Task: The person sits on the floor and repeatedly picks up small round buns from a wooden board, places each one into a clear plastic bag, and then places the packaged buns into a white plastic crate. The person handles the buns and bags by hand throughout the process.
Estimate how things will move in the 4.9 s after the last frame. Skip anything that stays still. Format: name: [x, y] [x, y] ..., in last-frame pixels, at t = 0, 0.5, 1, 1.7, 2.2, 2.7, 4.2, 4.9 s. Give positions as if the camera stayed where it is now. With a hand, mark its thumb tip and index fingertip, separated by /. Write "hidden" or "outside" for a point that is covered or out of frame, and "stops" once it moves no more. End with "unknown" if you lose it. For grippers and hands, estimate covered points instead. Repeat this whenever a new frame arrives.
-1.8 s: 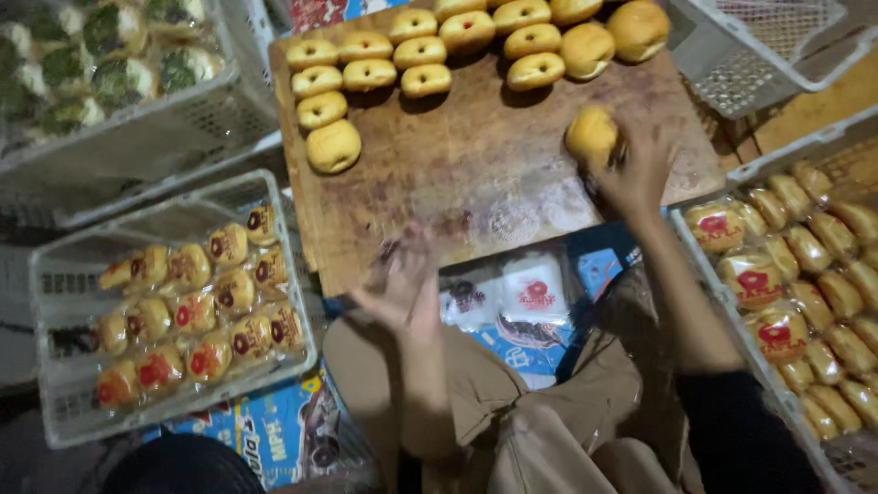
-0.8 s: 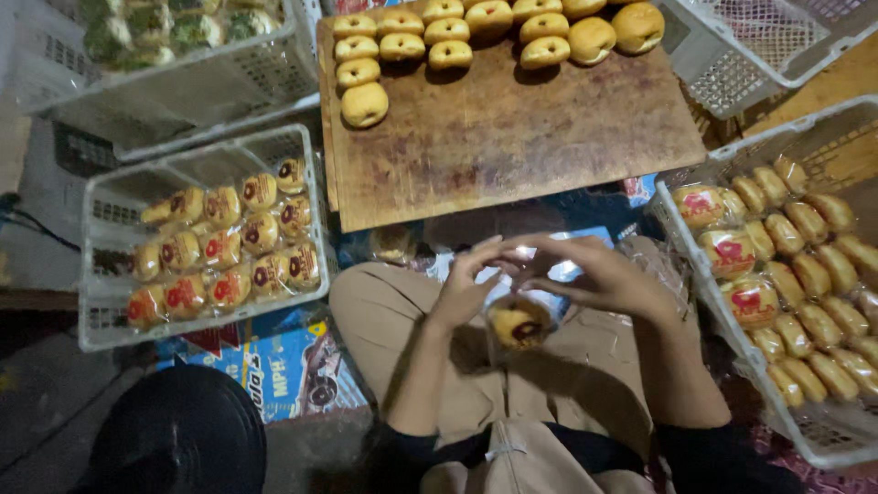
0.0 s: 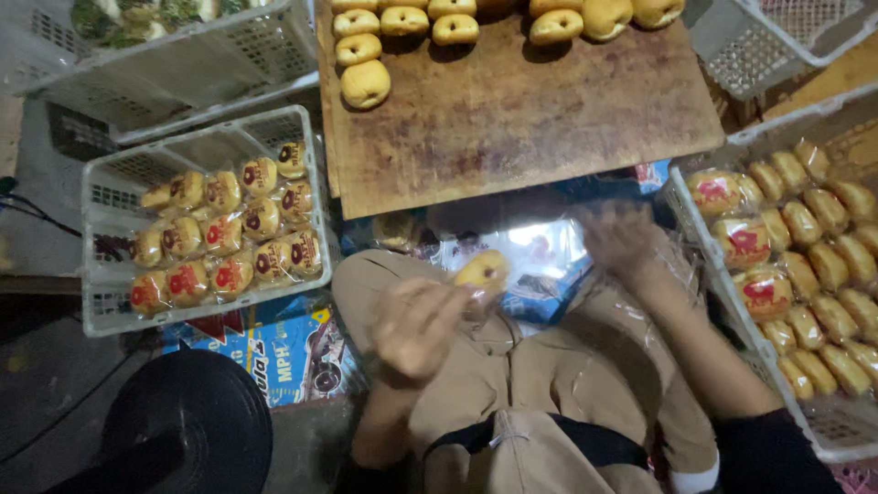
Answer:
round golden bun: [480, 273] [410, 255] [378, 220] [389, 217] hidden hidden hidden hidden
round golden bun: [365, 84] [365, 84] [365, 84] [365, 84] [365, 84] [401, 179] [442, 275] [380, 272]
clear printed plastic bag: [476, 279] [410, 255] [378, 220] [389, 217] hidden hidden hidden hidden
clear printed plastic bag: hidden hidden hidden [452, 226] [298, 205] [300, 195] [417, 284] [363, 266]
left hand: [465, 293]/[467, 285] [365, 259]/[370, 254] [355, 212]/[347, 220] [465, 229]/[462, 248] [276, 202]/[287, 192] [265, 213]/[286, 184] [414, 297]/[414, 286] [321, 253]/[330, 249]
right hand: [573, 229]/[568, 205] [439, 243]/[447, 251] [452, 210]/[455, 184] [477, 249]/[469, 242] [342, 130]/[358, 107] [373, 183]/[371, 149] [495, 258]/[493, 245] [493, 201]/[490, 203]

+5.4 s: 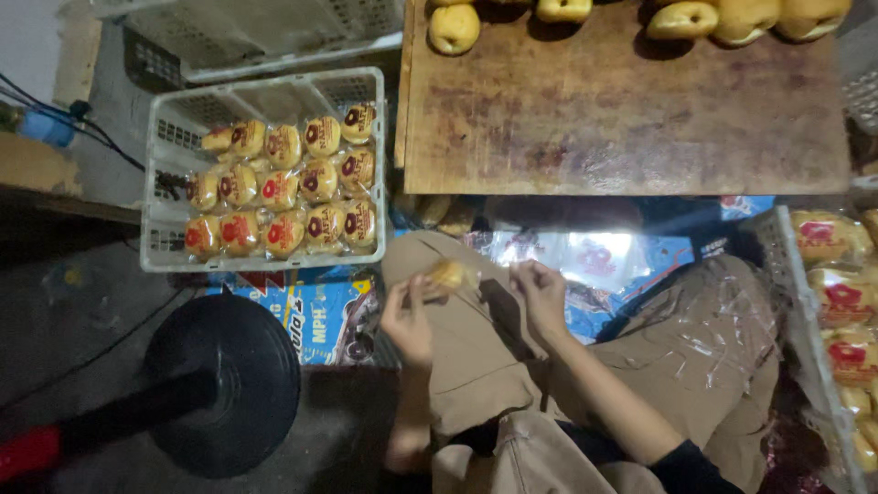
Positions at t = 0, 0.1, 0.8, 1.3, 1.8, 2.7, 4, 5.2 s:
round golden bun: [446, 279] [430, 287] [436, 291] [439, 278] [449, 198] hidden hidden hidden
round golden bun: [454, 29] [454, 29] [454, 29] [454, 29] [454, 29] [454, 29] [502, 223] [467, 311]
clear printed plastic bag: [449, 279] [430, 287] [435, 288] [439, 277] [449, 198] hidden hidden hidden
clear printed plastic bag: hidden hidden hidden hidden hidden [505, 195] [506, 231] [476, 304]
left hand: [417, 281]/[420, 275] [407, 297]/[412, 293] [390, 271]/[391, 271] [409, 286]/[409, 299] [419, 193]/[410, 190] [486, 224]/[438, 165] [496, 233]/[460, 197] [438, 259]/[445, 259]
right hand: [509, 268]/[507, 275] [494, 286]/[494, 280] [490, 236]/[486, 211] [475, 282]/[472, 292] [509, 189]/[515, 160] [499, 236]/[499, 181] [533, 225]/[581, 174] [539, 308]/[528, 252]

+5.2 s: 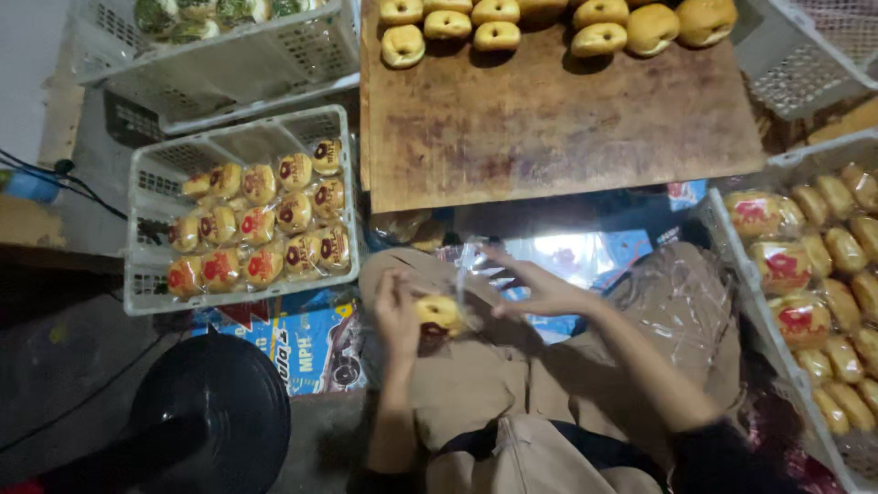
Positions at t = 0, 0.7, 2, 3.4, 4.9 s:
round golden bun: hidden hidden hidden [435, 246] [792, 196]
round golden bun: hidden hidden [808, 414] [831, 418] [831, 418]
round golden bun: [436, 320] [492, 309] [805, 357] stops
clear printed plastic bag: hidden hidden hidden [435, 246] [792, 196]
clear printed plastic bag: hidden hidden [808, 414] [831, 418] [831, 418]
clear printed plastic bag: [442, 310] [485, 311] [805, 357] stops
left hand: [403, 271]/[410, 270] [451, 306]/[446, 292] [482, 267]/[473, 255] [450, 259]/[434, 231] [503, 232]/[487, 214]
right hand: [508, 310]/[492, 257] [500, 322]/[498, 295] [827, 405]/[841, 423] [597, 308]/[593, 281] [871, 238]/outside

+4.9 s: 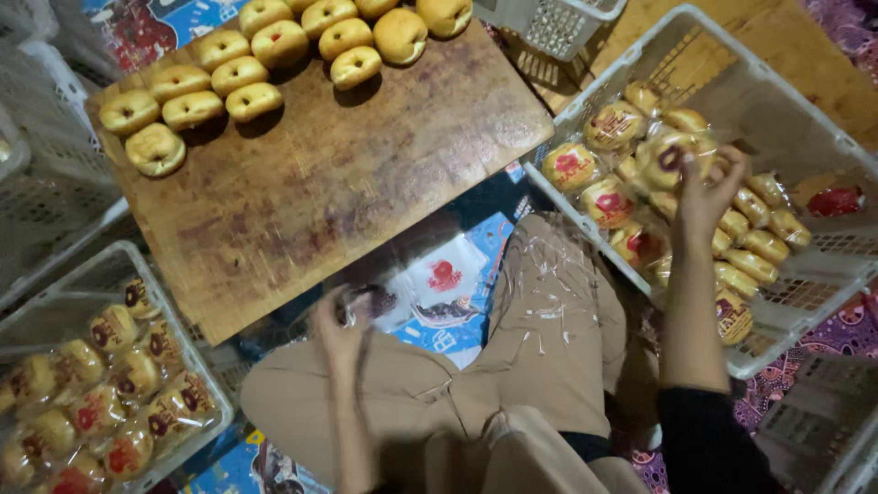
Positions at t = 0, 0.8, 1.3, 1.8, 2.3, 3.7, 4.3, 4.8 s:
round golden bun: [254, 102] [254, 102] [254, 102] [254, 102] [254, 102] [233, 100] [255, 312] [371, 386]
clear printed plastic bag: hidden hidden hidden hidden hidden [134, 365] [224, 320] [345, 402]
bun in printed wrapper: [668, 159] [645, 161] stops
bun in printed wrapper: hidden hidden [497, 320] [697, 199] [661, 216] stops
left hand: [366, 298]/[342, 286] [270, 302]/[245, 289] [480, 362]/[436, 327] [392, 379]/[379, 362] [311, 425]/[307, 417] [102, 394]/[114, 365] [189, 350]/[196, 297] [313, 376]/[310, 352]
right hand: [681, 154]/[710, 145] [653, 217]/[665, 205] [507, 332]/[500, 298] [703, 212]/[731, 205] [358, 296]/[343, 261] [196, 117]/[219, 66] [265, 346]/[210, 278] [340, 405]/[278, 383]

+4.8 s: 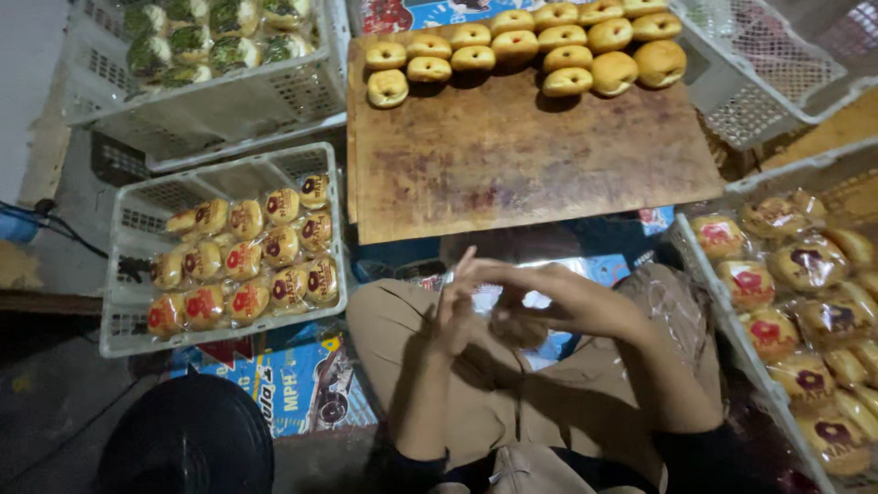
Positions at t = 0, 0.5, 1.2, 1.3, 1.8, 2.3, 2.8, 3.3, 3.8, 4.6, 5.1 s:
round golden bun: [520, 324] [559, 292] [448, 331] [430, 301] [418, 268] hidden hidden hidden hidden [402, 263] [402, 263]
round golden bun: [567, 82] [567, 82] [567, 82] [567, 82] [567, 82] [567, 82] [567, 82] [494, 197] [439, 265] [478, 318] [420, 368]
clear printed plastic bag: [517, 316] [562, 298] [450, 320] [430, 293] [417, 265] hidden hidden hidden hidden [402, 263] [402, 263]
clear printed plastic bag: hidden hidden hidden hidden hidden [454, 266] [431, 237] [396, 223] [435, 265] [479, 331] [423, 359]
left hand: [493, 286]/[497, 266] [543, 322]/[538, 313] [418, 273]/[419, 277] [402, 270]/[404, 274] [397, 267]/[389, 274] [455, 266]/[446, 262] [417, 215]/[426, 205] [351, 225]/[393, 194] [437, 276]/[427, 250] [466, 336]/[462, 326] [387, 322]/[385, 319]
right hand: [516, 314]/[484, 270] [559, 334]/[548, 312] [492, 324]/[473, 277] [450, 283]/[457, 280] [460, 245]/[467, 235] [471, 291]/[465, 283] [499, 254]/[485, 216] [483, 202]/[525, 154] [467, 257]/[487, 215] [487, 353]/[477, 339] [464, 361]/[446, 316]

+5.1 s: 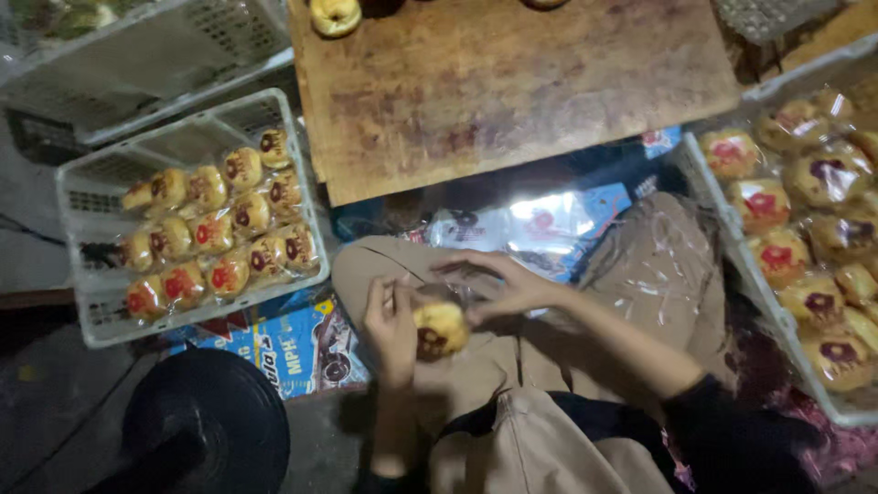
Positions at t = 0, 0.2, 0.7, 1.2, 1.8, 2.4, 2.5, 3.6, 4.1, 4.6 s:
round golden bun: [404, 213] [404, 213] hidden hidden [401, 209] [438, 275] [437, 275] [734, 275] [874, 303] outside
round golden bun: [439, 329] [411, 276] [489, 280] [583, 169] [567, 173] hidden hidden [847, 269] stops
clear printed plastic bag: [404, 213] [404, 213] hidden hidden [401, 209] [438, 275] [437, 275] [734, 275] [874, 303] outside
clear printed plastic bag: [442, 321] [411, 275] [490, 279] [583, 169] [567, 173] hidden hidden [847, 269] stops
left hand: [396, 283]/[394, 280] [384, 302]/[384, 307] [467, 268]/[466, 252] [460, 207]/[444, 206] [419, 200]/[398, 188] [426, 271]/[440, 253] [426, 272]/[439, 252] [618, 293]/[613, 226] [450, 258]/[441, 247] [498, 319]/[496, 302]
right hand: [487, 317]/[461, 269] [437, 271]/[440, 287] [550, 291]/[556, 278] [604, 200]/[608, 193] [578, 173]/[595, 152] [537, 226]/[556, 197] [529, 233]/[550, 196] [722, 293]/[733, 255] [851, 304]/outside [730, 361]/[743, 340]

